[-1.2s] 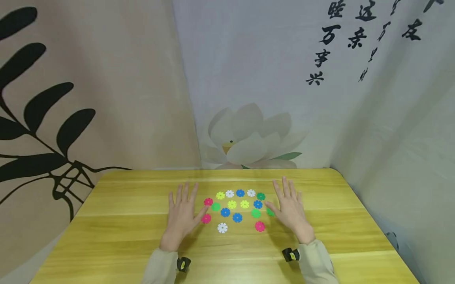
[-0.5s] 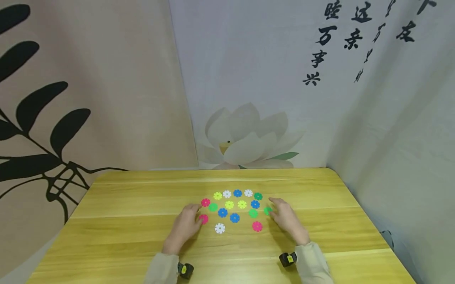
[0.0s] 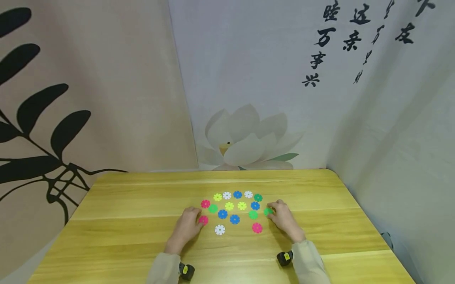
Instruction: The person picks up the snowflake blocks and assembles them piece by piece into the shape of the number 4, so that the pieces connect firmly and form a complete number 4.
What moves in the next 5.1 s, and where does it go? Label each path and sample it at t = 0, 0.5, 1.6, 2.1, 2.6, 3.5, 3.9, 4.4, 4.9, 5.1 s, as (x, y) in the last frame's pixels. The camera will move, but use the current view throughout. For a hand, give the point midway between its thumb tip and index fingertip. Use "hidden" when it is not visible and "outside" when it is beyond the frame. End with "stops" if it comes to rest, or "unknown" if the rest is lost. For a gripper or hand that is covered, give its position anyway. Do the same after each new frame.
pink snowflake block: (204, 220) (204, 220) (210, 216) (217, 216) (222, 217) (225, 221) (226, 219) (217, 214) stops
light green snowflake block: (268, 211) (268, 211) (263, 211) (238, 217) (232, 218) (233, 223) (233, 220) (226, 215) stops
left hand: (199, 218) (199, 219) (206, 216) (214, 218) (219, 219) (223, 222) (223, 219) (215, 216) stops
right hand: (263, 210) (264, 212) (252, 214) (236, 216) (231, 217) (230, 219) (231, 216) (247, 212) (252, 223) (252, 226)

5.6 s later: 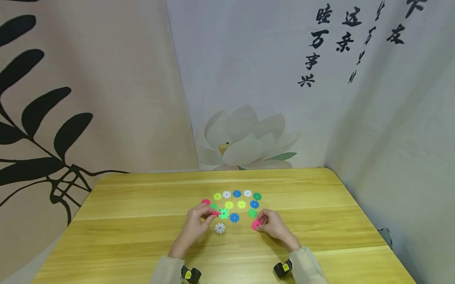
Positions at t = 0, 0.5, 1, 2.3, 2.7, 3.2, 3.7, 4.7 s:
pink snowflake block: (257, 225) (251, 218) (238, 214) (235, 212) (234, 214) (233, 216) (234, 218) (237, 209)
right hand: (253, 224) (248, 216) (238, 214) (234, 212) (233, 214) (231, 216) (232, 217) (234, 209)

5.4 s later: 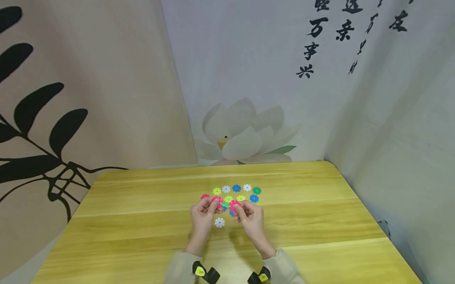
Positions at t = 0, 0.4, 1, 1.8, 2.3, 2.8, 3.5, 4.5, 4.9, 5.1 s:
pink snowflake block: (217, 201) (218, 203) (218, 199) (210, 196) (205, 194) stops
light green snowflake block: (225, 204) (226, 205) (226, 200) (218, 197) stops
pink snowflake block: (234, 206) (234, 206) (235, 200) (227, 196) stops
blue snowflake block: (254, 199) (254, 199) (254, 199) (254, 199) (254, 199) (252, 196) (249, 196) (236, 196) (232, 196) (231, 197)
left hand: (216, 200) (215, 202) (216, 197) (207, 197) (202, 196) stops
right hand: (230, 208) (229, 208) (230, 202) (241, 192) (247, 194) (249, 197) (246, 194) (233, 197) (230, 198) (229, 198)

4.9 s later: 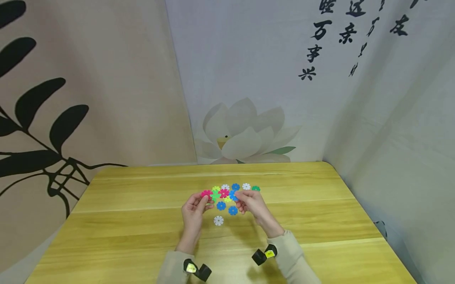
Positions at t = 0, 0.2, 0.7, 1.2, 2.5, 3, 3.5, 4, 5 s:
pink snowflake block: (206, 195) (206, 195) (207, 196) (208, 196) (196, 194) (194, 193) stops
light green snowflake block: (215, 195) (215, 195) (216, 198) (217, 198) (206, 195) (204, 193) stops
pink snowflake block: (224, 193) (224, 194) (225, 197) (226, 198) (215, 194) (212, 192) stops
blue snowflake block: (234, 196) (233, 197) (234, 199) (234, 200) (223, 197) (220, 194) stops
dark green snowflake block: (256, 189) (256, 189) (256, 189) (256, 189) (256, 189) (256, 189) (255, 189) (257, 188) (241, 191)
right hand: (230, 197) (229, 197) (232, 201) (231, 202) (234, 191) (249, 185) (251, 188) (253, 188) (239, 191)

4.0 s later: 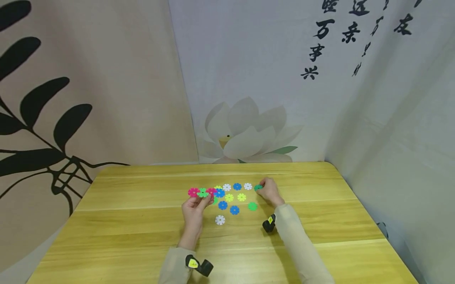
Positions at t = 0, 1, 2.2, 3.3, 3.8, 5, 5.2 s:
dark green snowflake block: (258, 188) (242, 191) (229, 193) stops
right hand: (254, 188) (241, 191) (228, 193) (243, 197) (249, 207) stops

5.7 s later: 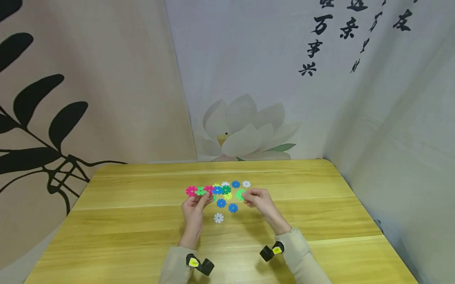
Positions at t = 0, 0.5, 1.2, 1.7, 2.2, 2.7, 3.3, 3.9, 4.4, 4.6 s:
pink snowflake block: (191, 191) (191, 192) (191, 195) (184, 192) (185, 191) (184, 184) (178, 188) (175, 190) stops
light green snowflake block: (200, 191) (201, 192) (200, 195) (194, 193) (195, 193) (193, 188) (187, 189) (184, 191) stops
pink snowflake block: (209, 189) (209, 190) (209, 194) (203, 193) (203, 194) (201, 190) (196, 190) (194, 191) stops
blue snowflake block: (218, 190) (218, 191) (217, 195) (211, 194) (212, 196) (209, 192) (204, 192) (202, 192) stops
dark green snowflake block: (226, 190) (226, 191) (226, 195) (221, 194) (221, 197) (219, 195) (214, 193) (212, 193) stops
light green snowflake block: (241, 195) (235, 193) (234, 197) (227, 197) (228, 200) (225, 199) (221, 196) (219, 195) stops
left hand: (205, 192) (206, 193) (205, 196) (213, 197) (214, 200) (212, 196) (208, 195) (205, 195) stops
right hand: (239, 197) (232, 194) (231, 198) (225, 198) (225, 202) (222, 200) (226, 193) (240, 182) stops

